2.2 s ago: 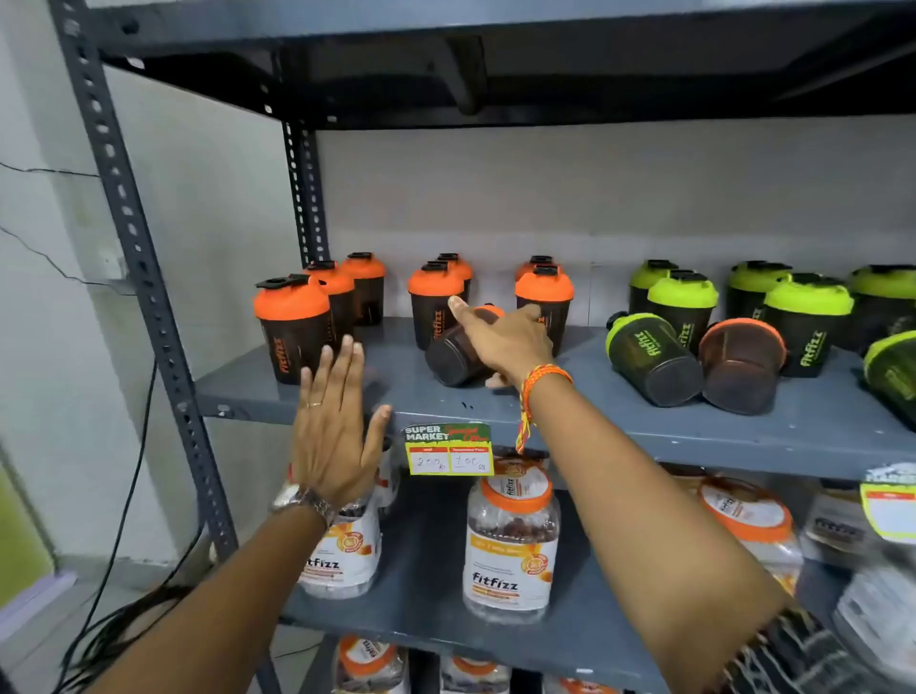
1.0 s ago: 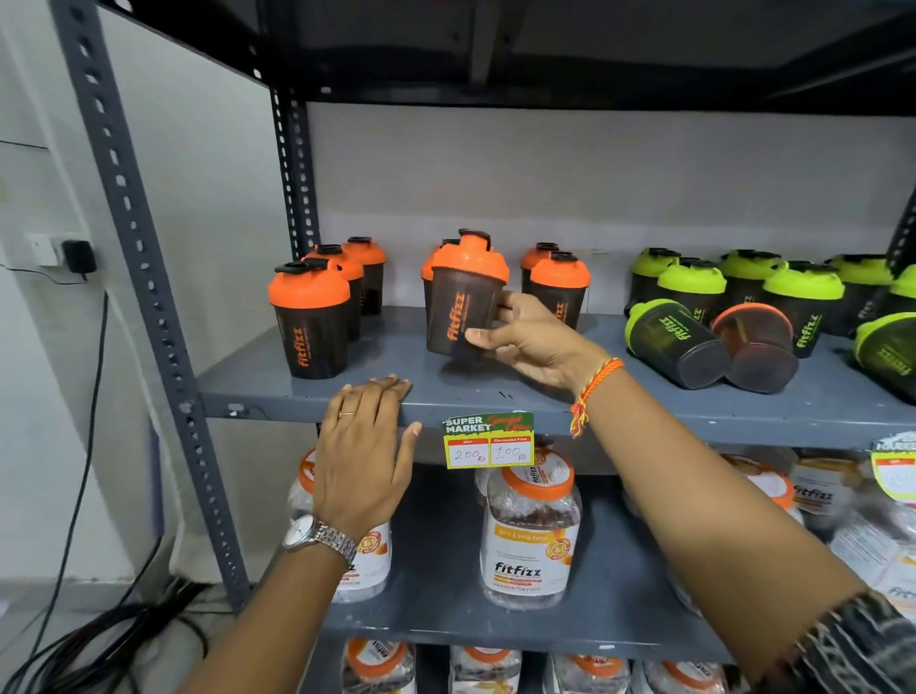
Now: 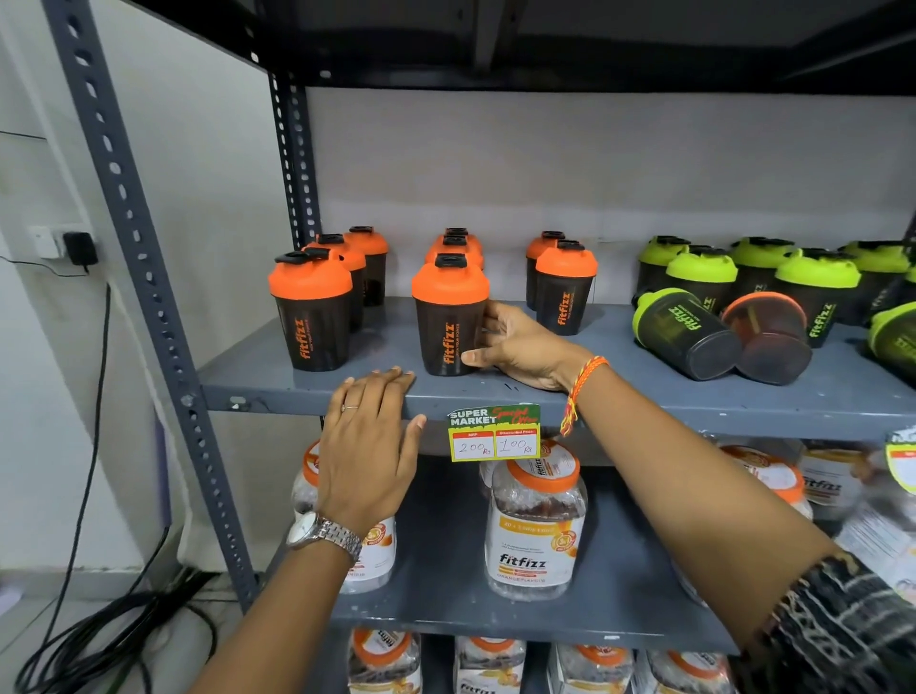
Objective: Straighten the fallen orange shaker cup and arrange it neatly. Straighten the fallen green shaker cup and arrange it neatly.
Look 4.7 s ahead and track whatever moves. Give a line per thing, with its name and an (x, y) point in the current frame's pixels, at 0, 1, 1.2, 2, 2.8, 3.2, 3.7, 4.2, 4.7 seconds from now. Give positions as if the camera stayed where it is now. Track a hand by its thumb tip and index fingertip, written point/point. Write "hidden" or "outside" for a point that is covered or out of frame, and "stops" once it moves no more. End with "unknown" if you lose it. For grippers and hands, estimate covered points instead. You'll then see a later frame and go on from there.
black shaker cup with green lid: (686, 333) (686, 333) (687, 329) (744, 280) (729, 315) (734, 319) (758, 323) stops
black shaker cup with orange lid: (767, 336) (767, 336) (767, 336) (767, 336) (767, 336) (767, 336) (767, 336) (773, 338) (819, 329)
left hand: (415, 415)/(406, 380) (657, 435)/(626, 388) (659, 436)/(628, 391) (657, 437)/(626, 393) (663, 436)/(631, 391) (663, 436)/(632, 390) (659, 437)/(631, 394) stops
right hand: (464, 366)/(456, 320) (727, 306)/(746, 342) (719, 312)/(755, 323) (781, 298)/(755, 312) (730, 362)/(737, 337) (746, 367)/(740, 354) (776, 374)/(772, 362) (809, 307)/(838, 329) (884, 300)/(867, 330)

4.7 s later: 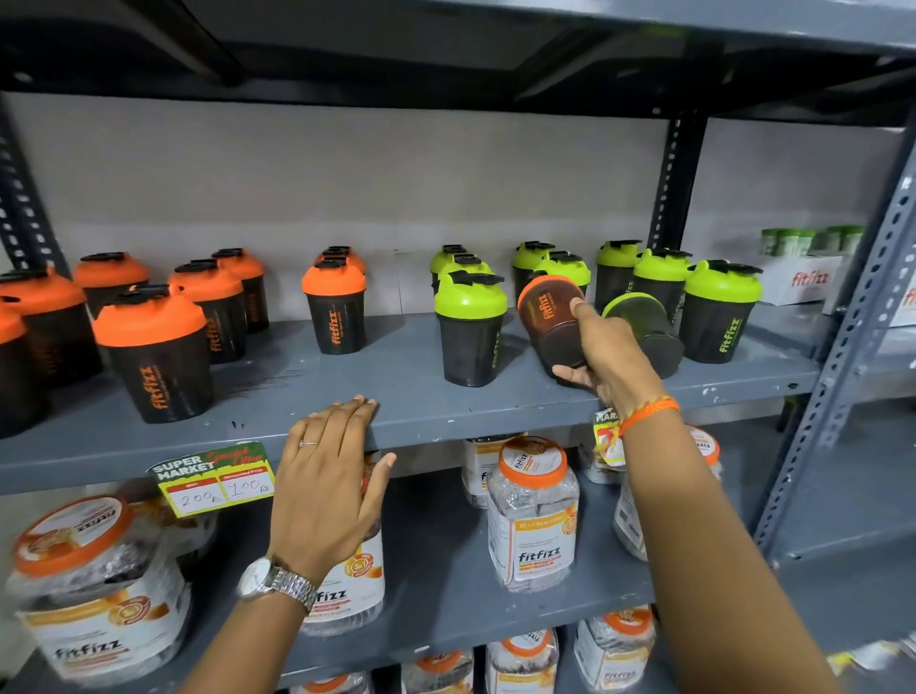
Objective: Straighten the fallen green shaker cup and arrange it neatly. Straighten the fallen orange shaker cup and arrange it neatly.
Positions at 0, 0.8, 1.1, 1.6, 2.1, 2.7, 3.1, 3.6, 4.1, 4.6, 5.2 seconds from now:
black shaker cup with green lid: (471, 329) (471, 329) (471, 329) (471, 329) (471, 329) (471, 329) (471, 329) (471, 329) (471, 329) (471, 329) (500, 322)
black shaker cup with orange lid: (555, 323) (435, 254) (345, 310) (321, 333) stops
black shaker cup with green lid: (647, 329) (647, 329) (647, 329) (647, 329) (647, 329) (647, 329) (646, 332) (636, 306) (615, 299) (597, 320) (601, 315)
left hand: (386, 454)/(367, 412) (366, 462)/(343, 412) (367, 463)/(350, 411) (356, 466)/(339, 412) (358, 450)/(333, 413) (464, 437)/(437, 406) (465, 441)/(442, 403) (467, 443)/(444, 402) (470, 438)/(446, 400) (474, 376)/(419, 337) (510, 372)/(487, 348)
right hand: (573, 297)/(576, 323) (425, 304)/(426, 264) (351, 352)/(357, 307) (337, 374)/(328, 327) (380, 391)/(373, 332) (642, 308)/(684, 316) (631, 317)/(666, 328) (648, 305)/(633, 316) (611, 336)/(604, 300) (602, 362)/(590, 307) (613, 353)/(605, 313)

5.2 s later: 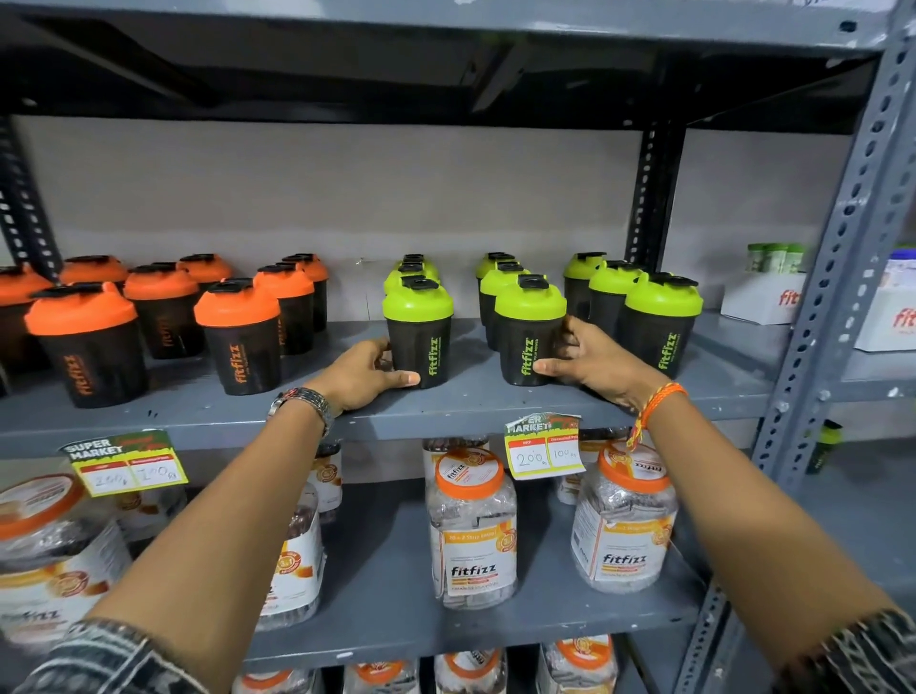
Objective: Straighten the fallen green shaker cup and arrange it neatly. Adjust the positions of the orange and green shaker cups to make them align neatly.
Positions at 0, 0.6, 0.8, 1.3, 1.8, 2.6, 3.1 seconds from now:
left hand: (423, 383)/(411, 359) (408, 387)/(400, 353) (406, 387)/(404, 353) (404, 386)/(404, 352) (383, 382)/(367, 335) (71, 414)/(24, 356) (92, 398)/(101, 350)
right hand: (534, 370)/(536, 329) (536, 379)/(535, 342) (538, 378)/(534, 343) (538, 378)/(533, 345) (544, 367)/(583, 322) (263, 389)/(286, 328) (261, 389)/(276, 342)

